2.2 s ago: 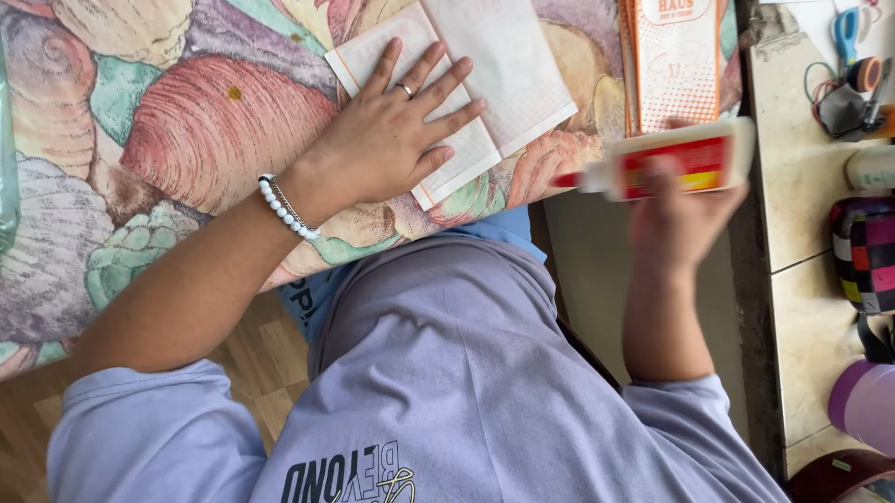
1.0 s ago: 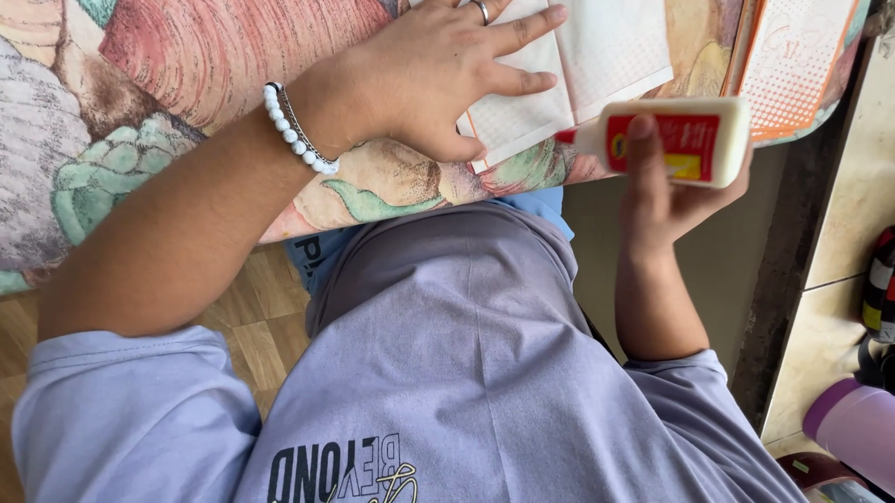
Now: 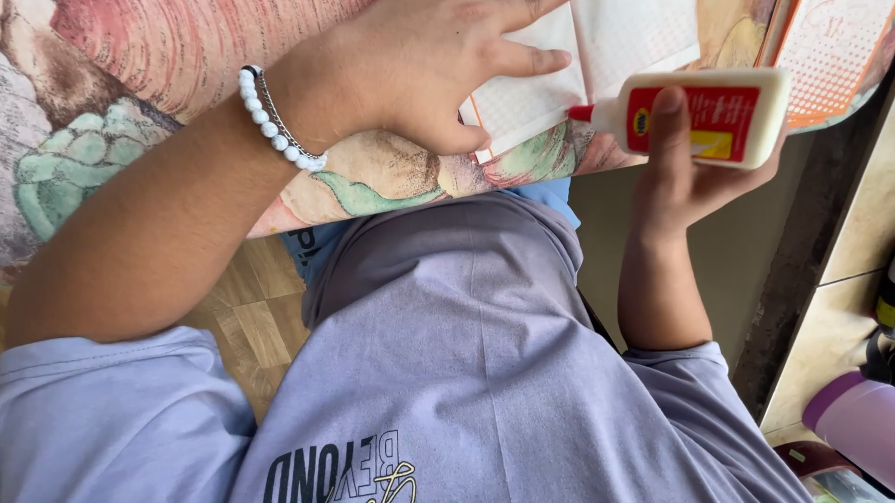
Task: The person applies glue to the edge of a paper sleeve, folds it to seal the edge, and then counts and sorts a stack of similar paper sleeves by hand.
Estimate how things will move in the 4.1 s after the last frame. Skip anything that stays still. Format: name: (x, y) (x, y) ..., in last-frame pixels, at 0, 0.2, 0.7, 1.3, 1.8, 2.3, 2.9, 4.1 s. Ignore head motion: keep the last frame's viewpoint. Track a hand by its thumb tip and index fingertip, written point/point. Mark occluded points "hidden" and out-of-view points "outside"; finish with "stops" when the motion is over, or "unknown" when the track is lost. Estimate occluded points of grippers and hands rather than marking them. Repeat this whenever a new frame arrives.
white glue bottle with red cap: (692, 119) (639, 138) (680, 122) (766, 107) (622, 131) (611, 112) (577, 117) (651, 84)
orange and white paper sleeve: (573, 49) (573, 48) (573, 49) (450, 80) (465, 66) (455, 57) stops
left hand: (482, 140)/(563, 63) (484, 139)/(565, 60) (484, 140)/(563, 64) (470, 141)/(465, 65) (434, 152)/(434, 103) (403, 160)/(421, 102) stops
right hand: (670, 101)/(770, 113) (613, 114)/(649, 103) (664, 107)/(747, 111) (771, 96)/(750, 98) (597, 114)/(622, 96) (581, 95)/(637, 86) (547, 101)/(586, 105) (625, 55)/(682, 44)

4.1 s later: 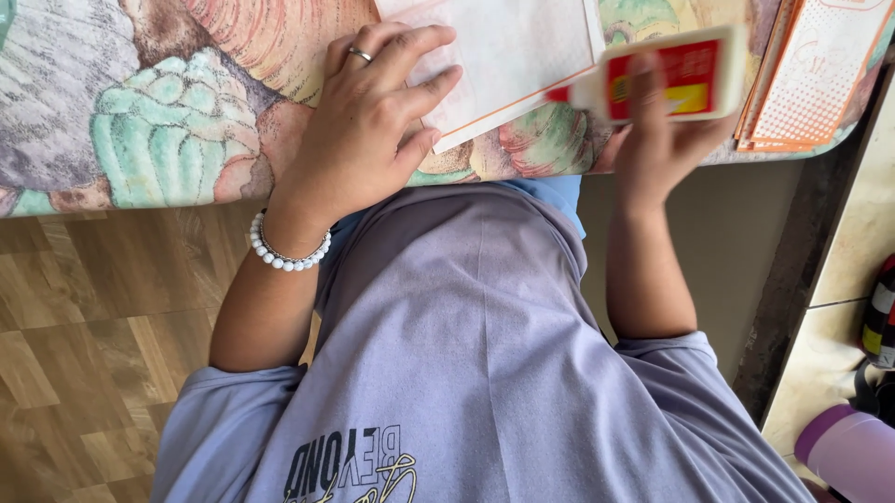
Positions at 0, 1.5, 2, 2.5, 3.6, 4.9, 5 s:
white glue bottle with red cap: (663, 80) (850, 274) (861, 275) (874, 276) stops
orange and white paper sleeve: (492, 42) outside (578, 54) (543, 47) outside outside outside
left hand: (431, 133)/(457, 79) outside (490, 50)/outside (511, 22)/outside outside unknown
right hand: (642, 53)/(692, 46) (855, 277)/(844, 282) unknown

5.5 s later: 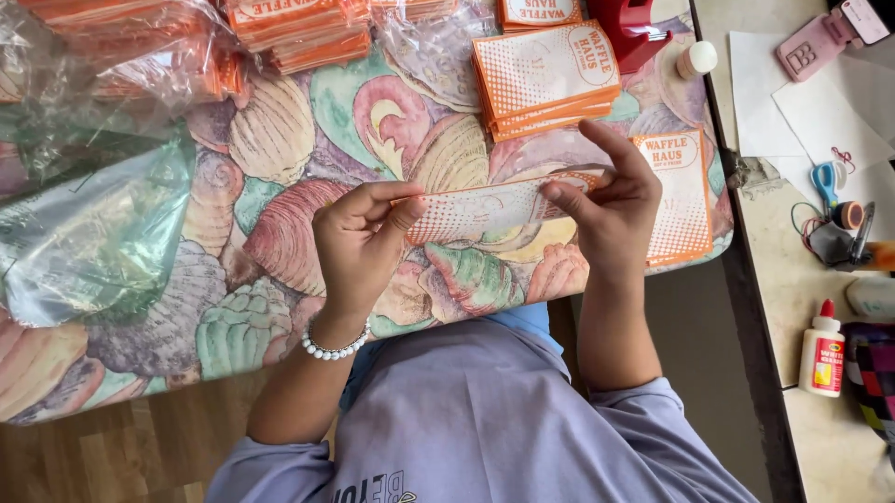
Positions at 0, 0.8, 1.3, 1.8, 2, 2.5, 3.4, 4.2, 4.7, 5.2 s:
orange and white paper sleeve: (489, 210) (488, 238) (461, 239) (450, 239) (458, 236) (470, 241) (687, 198) hidden hidden hidden
thin stack of orange and white paper sleeves: (675, 197) (675, 197) (675, 197) (675, 197) (675, 197) (675, 197) (664, 188) (723, 170) (667, 186) (614, 132)
left hand: (419, 202)/(417, 190) (415, 229)/(414, 224) (429, 256)/(423, 213) (441, 273)/(428, 217) (438, 273)/(427, 217) (453, 281)/(428, 228) (675, 205)/(619, 154) (681, 168)/(654, 90) (633, 193)/(642, 157) (566, 139)/(584, 105)
right hand: (525, 209)/(567, 113) (554, 195)/(590, 143) (486, 191)/(480, 177) (467, 229)/(458, 198) (488, 218)/(477, 187) (558, 255)/(585, 208) (682, 206)/(740, 179) (713, 197)/(772, 163) (634, 216)/(682, 184) (664, 134)/(715, 93)

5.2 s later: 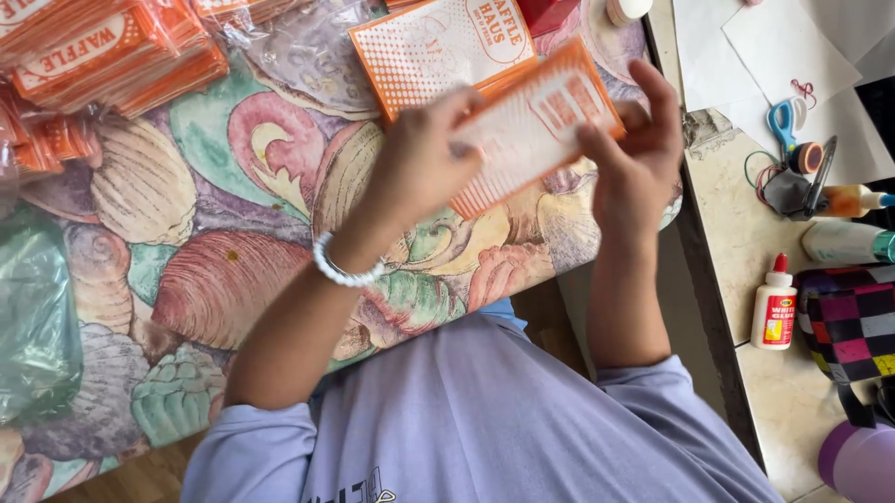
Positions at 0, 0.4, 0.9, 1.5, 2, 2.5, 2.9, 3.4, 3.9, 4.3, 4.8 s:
thin stack of orange and white paper sleeves: (529, 129) (447, 38) hidden hidden hidden hidden hidden hidden hidden hidden hidden
thick stack of orange and white paper sleeves: (441, 49) (441, 49) (454, 50) (369, 122) (359, 113) (321, 132) (325, 144) (302, 242) (305, 272) (300, 279) (294, 291)
orange and white paper sleeve: hidden hidden hidden hidden hidden hidden hidden hidden (379, 238) (355, 198) (319, 195)
left hand: (473, 149)/(487, 108) (392, 81)/(333, 45) (405, 72)/(339, 34) (318, 155)/(298, 131) (319, 166)/(292, 135) (322, 177)/(286, 136) (315, 177)/(268, 133) (301, 235)/(292, 221) (299, 276)/(287, 257) (293, 280)/(281, 261) (311, 301)/(298, 282)
right hand: (584, 125)/(638, 67) (525, 66)/(591, 27) (515, 68)/(568, 13) (433, 108)/(436, 28) (420, 130)/(432, 46) (285, 151)/(273, 98) (331, 157)/(289, 118) (352, 220)/(330, 210) (378, 247)/(377, 192) (371, 170)/(381, 128) (352, 270)/(335, 184)

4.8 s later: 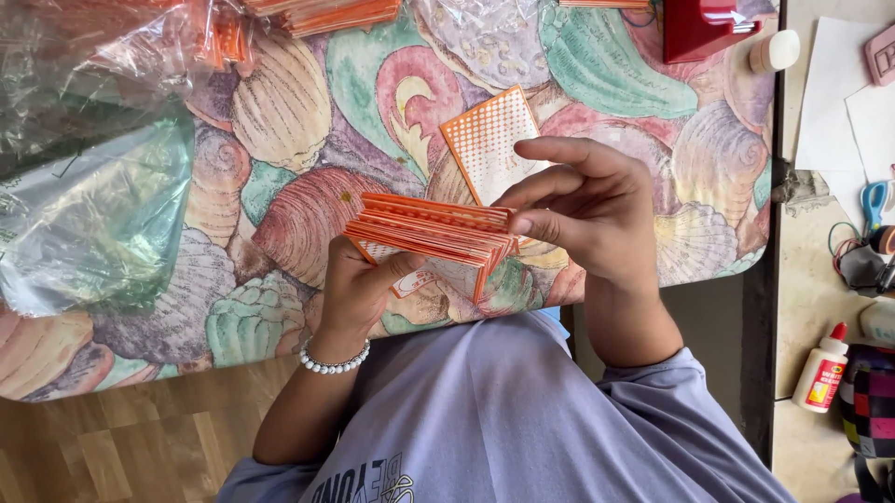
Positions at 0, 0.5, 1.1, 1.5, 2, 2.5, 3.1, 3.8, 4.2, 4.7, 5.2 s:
thick stack of orange and white paper sleeves: (431, 240) (437, 242) (431, 243) (422, 230) (415, 228) (407, 240) (416, 245) (416, 250) (403, 252) (406, 245) (412, 254)
orange and white paper sleeve: hidden (481, 211) (485, 215) (523, 173) (507, 159) (507, 159) hidden hidden hidden hidden hidden
orange and white paper sleeve: hidden hidden hidden hidden hidden (501, 176) (507, 145) hidden hidden hidden hidden
orange and white paper sleeve: hidden hidden hidden hidden hidden hidden (481, 201) (491, 146) hidden hidden hidden
orange and white paper sleeve: hidden hidden hidden hidden hidden hidden hidden (484, 207) (532, 165) (485, 117) hidden
left hand: (427, 255)/(420, 234) (428, 262)/(425, 248) (430, 256)/(422, 244) (416, 234)/(409, 219) (410, 231)/(405, 216) (403, 246)/(396, 228) (413, 250)/(406, 235) (415, 256)/(406, 241) (405, 257)/(398, 238) (408, 247)/(401, 232) (410, 251)/(406, 221)
right hand: (509, 232)/(521, 146) (534, 195)/(580, 121) (520, 228)/(516, 219) (581, 124)/(568, 128) (481, 217)/(476, 189) (540, 165)/(569, 130) (492, 240)/(512, 195) (494, 250)/(515, 199) (558, 157)/(598, 116) (532, 214)/(556, 169) (506, 254)/(518, 198)

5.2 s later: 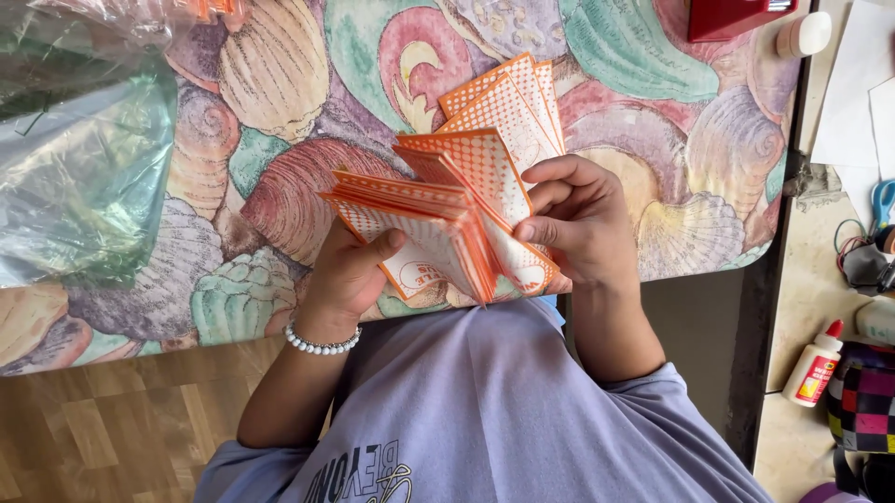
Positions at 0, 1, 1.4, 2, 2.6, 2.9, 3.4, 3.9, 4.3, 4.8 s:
thick stack of orange and white paper sleeves: (413, 235) (398, 229) (397, 222) (400, 222) (400, 228) (410, 238) (417, 237) (411, 228) (404, 218) (409, 220)
orange and white paper sleeve: hidden (420, 167) (432, 169) (552, 199) stops
orange and white paper sleeve: hidden hidden hidden hidden (511, 164) (503, 137) hidden hidden hidden hidden
orange and white paper sleeve: hidden hidden hidden hidden hidden hidden hidden (451, 159) (502, 146) (514, 127)
left hand: (411, 231)/(408, 199) (402, 228)/(388, 206) (403, 230)/(389, 207) (394, 223)/(383, 204) (386, 234)/(386, 211) (409, 237)/(402, 218) (413, 232)/(403, 214) (404, 225)/(396, 212) (398, 219)/(391, 204) (408, 223)/(400, 210)
right hand: (512, 238)/(527, 180) (522, 218)/(553, 166) (517, 216)/(547, 134) (468, 240)/(475, 193) (545, 152)/(603, 100) (489, 234)/(525, 168) (507, 212)/(529, 145) (561, 138)/(604, 93) (542, 159)/(575, 112) (474, 231)/(506, 169)

